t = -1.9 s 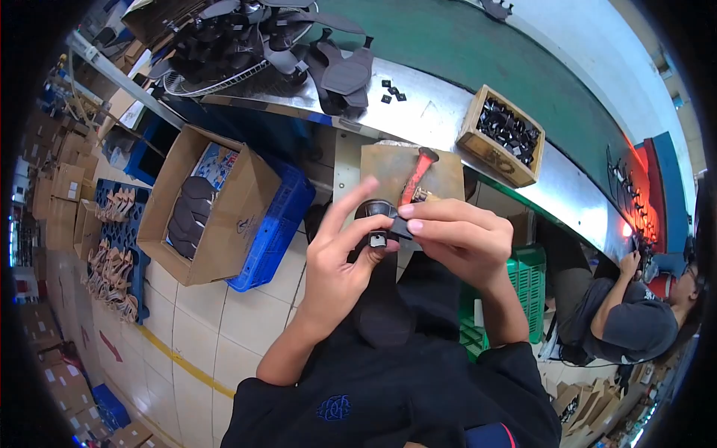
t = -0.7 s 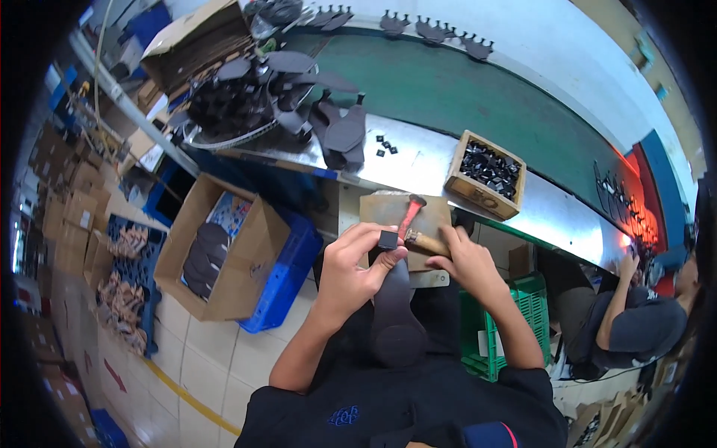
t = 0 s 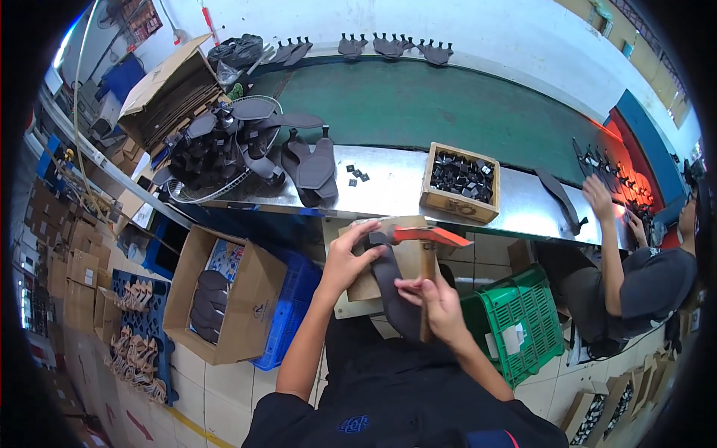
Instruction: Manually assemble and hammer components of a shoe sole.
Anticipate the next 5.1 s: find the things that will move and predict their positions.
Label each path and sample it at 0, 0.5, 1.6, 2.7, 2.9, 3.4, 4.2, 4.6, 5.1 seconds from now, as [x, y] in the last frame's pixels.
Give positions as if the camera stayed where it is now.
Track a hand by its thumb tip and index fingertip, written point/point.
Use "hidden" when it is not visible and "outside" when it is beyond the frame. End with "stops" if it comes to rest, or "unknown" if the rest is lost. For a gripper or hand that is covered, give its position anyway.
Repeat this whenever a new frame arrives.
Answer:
red-headed hammer with wooden handle: [428, 260] [423, 257] [449, 248] [419, 251] [408, 272] stops
dark high-heeled shoe sole: [394, 289] [392, 289] [399, 292] [401, 359] [406, 378] [420, 380] [421, 378] [431, 385] [431, 396]
small black square heel tip: [376, 237] [377, 241] [380, 241] [405, 319] [413, 328] [431, 337] [431, 337] [443, 343] [444, 356]
left hand: [382, 246]/[378, 229] [379, 248]/[379, 233] [392, 267]/[354, 213] [403, 327]/[391, 327] [414, 350]/[404, 357] [430, 355]/[448, 365] [427, 353]/[440, 370] [439, 360]/[451, 375] [439, 379]/[455, 380]
right hand: [428, 279]/[415, 285] [423, 273]/[411, 281] [443, 291]/[444, 265] [432, 266]/[432, 243] [419, 293]/[410, 267] [463, 322]/[412, 346] [452, 328]/[406, 343] [456, 350]/[428, 348] [458, 363]/[426, 356]

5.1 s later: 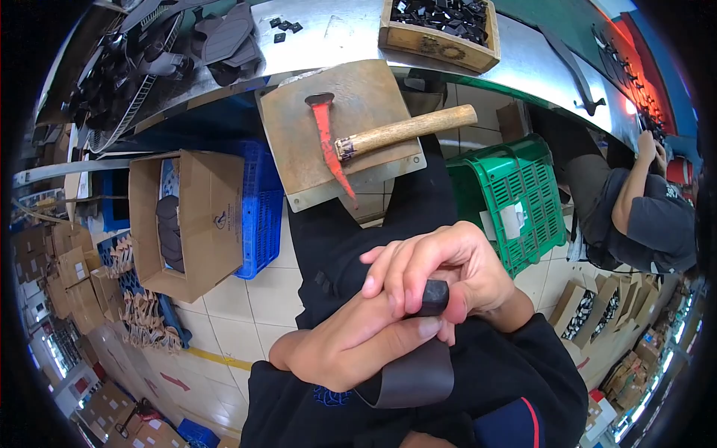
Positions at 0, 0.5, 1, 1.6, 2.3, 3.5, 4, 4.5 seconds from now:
dark high-heeled shoe sole: [414, 367] [405, 371] [416, 392] [452, 232] [441, 301] [427, 302] [387, 144] [87, 52]
small black square heel tip: [434, 295] [444, 303] [459, 345] [459, 147] [496, 248] [452, 204] [385, 63] hidden
left hand: [426, 332]/[452, 324] [435, 329]/[444, 352] [444, 367]/[440, 385] [453, 164]/[452, 134] [490, 257]/[510, 222] [439, 233]/[456, 196] [358, 181]/[370, 143] unknown
right hand: [458, 323]/[403, 300] [454, 325]/[423, 292] [464, 361]/[445, 321] [437, 290]/[424, 258] [439, 352]/[454, 338] [420, 361]/[433, 342] [378, 220]/[385, 196] [467, 120]/[466, 89]

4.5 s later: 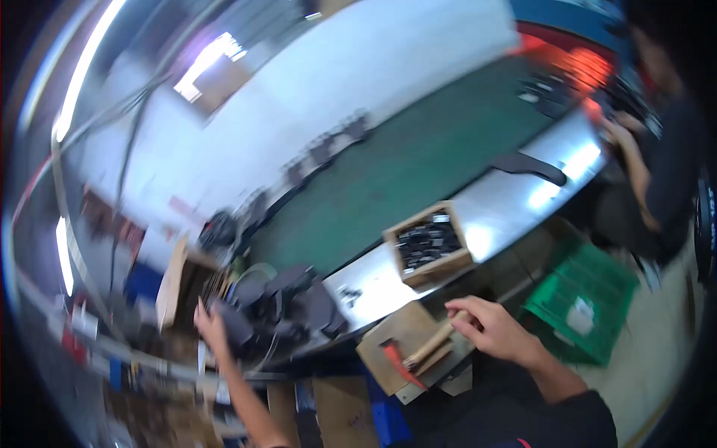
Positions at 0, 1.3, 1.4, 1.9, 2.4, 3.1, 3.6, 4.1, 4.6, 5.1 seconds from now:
dark high-heeled shoe sole: [230, 321] [217, 314] [215, 308] [228, 308] stops
dark high-heeled shoe sole: [530, 167] [530, 167] [530, 167] [530, 167] [530, 167] [539, 160] [419, 327] [358, 397] [376, 436] [358, 396]
small black square heel tip: hidden hidden hidden hidden hidden [478, 311] hidden hidden hidden [383, 381]
left hand: [212, 313]/[202, 306] [214, 308]/[202, 310] [227, 303]/[214, 304] [224, 299]/[208, 287] [318, 286]/[297, 260] [474, 325]/[488, 299] [439, 384]/[403, 362] [366, 420]/[343, 411] [366, 442]/[314, 420] [372, 405]/[319, 393]
right hand: [457, 324]/[450, 306] [431, 242]/[427, 238] [434, 242]/[430, 239] [440, 236]/[436, 233] [433, 227]/[429, 214] [552, 178]/[558, 170] [425, 344]/[416, 328] [363, 411]/[357, 402] [370, 431]/[355, 418] [386, 386]/[372, 377]

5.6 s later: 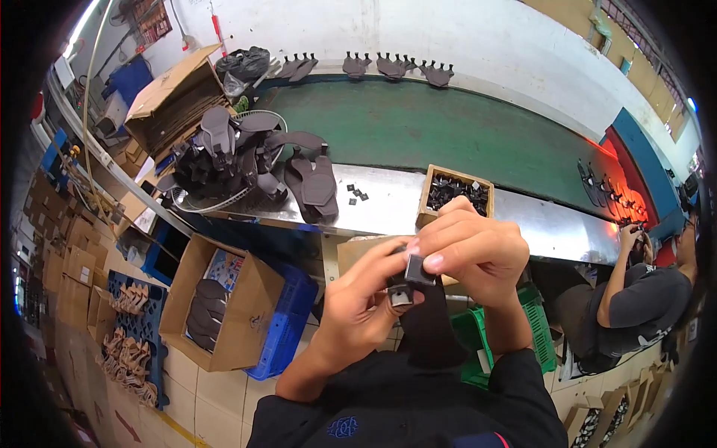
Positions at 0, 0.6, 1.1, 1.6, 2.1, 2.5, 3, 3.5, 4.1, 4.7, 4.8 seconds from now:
red-headed hammer with wooden handle: [484, 274] [484, 274] [424, 286] [490, 299] [418, 266] [408, 266] [427, 260] [448, 260] [390, 292] stops
dark high-heeled shoe sole: [428, 325] [423, 357] [381, 300] [391, 294] [389, 294] [382, 291] [371, 282] [376, 304] [397, 379] [415, 398] [418, 404]
small black square heel tip: [420, 271] [426, 294] [377, 232] [379, 246] [382, 245] [382, 247] [383, 250] [392, 289] [407, 332] [424, 344] [431, 348]
left hand: [421, 295]/[414, 258] [436, 315]/[433, 299] [384, 244]/[379, 226] [384, 252]/[381, 237] [384, 255]/[385, 241] [386, 257]/[388, 245] [389, 276]/[353, 215] [389, 301]/[394, 284] [408, 348]/[425, 352] [425, 362]/[443, 366] [429, 367]/[445, 371]
right hand: [428, 270]/[426, 263] [429, 278]/[431, 284] [425, 300]/[428, 270] [478, 317]/[483, 319] [417, 302]/[423, 273] [411, 300]/[417, 260] [428, 303]/[431, 267] [442, 293]/[447, 259] [422, 326]/[390, 322] [440, 332]/[404, 350] [447, 334]/[410, 353]

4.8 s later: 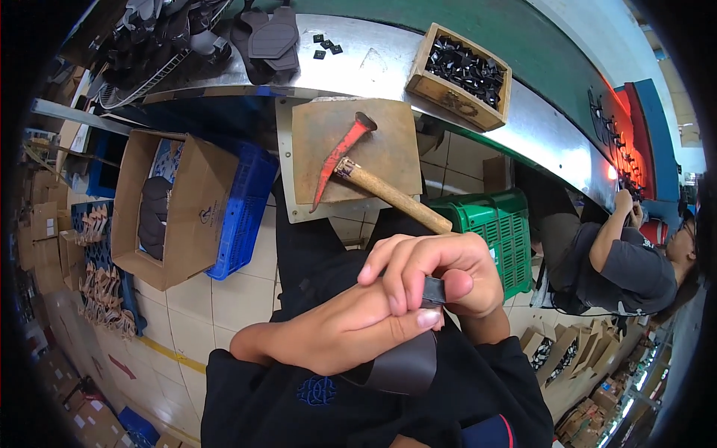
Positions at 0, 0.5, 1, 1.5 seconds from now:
dark high-heeled shoe sole: [403, 358] [419, 341] [421, 345] [420, 307]
left hand: [427, 320]/[443, 315] [434, 304]/[430, 292] [436, 310]/[442, 294] [425, 263]/[428, 236]
right hand: [473, 286]/[400, 298] [431, 297]/[401, 259] [439, 289]/[405, 281] [456, 245]/[431, 228]

